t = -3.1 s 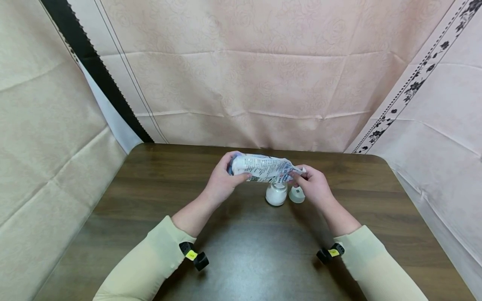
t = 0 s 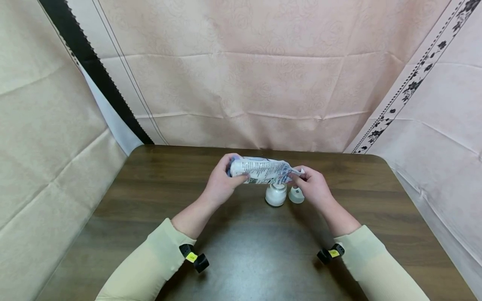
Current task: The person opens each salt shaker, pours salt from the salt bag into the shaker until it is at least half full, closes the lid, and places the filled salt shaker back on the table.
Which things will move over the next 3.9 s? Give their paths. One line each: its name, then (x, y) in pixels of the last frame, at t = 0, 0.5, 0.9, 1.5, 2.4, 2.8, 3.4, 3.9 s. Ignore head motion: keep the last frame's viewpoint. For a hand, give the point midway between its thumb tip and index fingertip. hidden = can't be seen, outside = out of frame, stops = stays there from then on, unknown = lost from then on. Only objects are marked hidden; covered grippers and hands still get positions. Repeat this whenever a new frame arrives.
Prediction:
white printed salt bag: (262, 171) (262, 171) (262, 171) (260, 172) (258, 174) (256, 174) (254, 173) (251, 175)
left hand: (244, 168) (244, 167) (243, 168) (238, 170) (235, 175) (235, 177) (234, 179) (234, 181)
right hand: (287, 176) (288, 176) (288, 174) (286, 173) (285, 172) (283, 169) (280, 165) (270, 160)

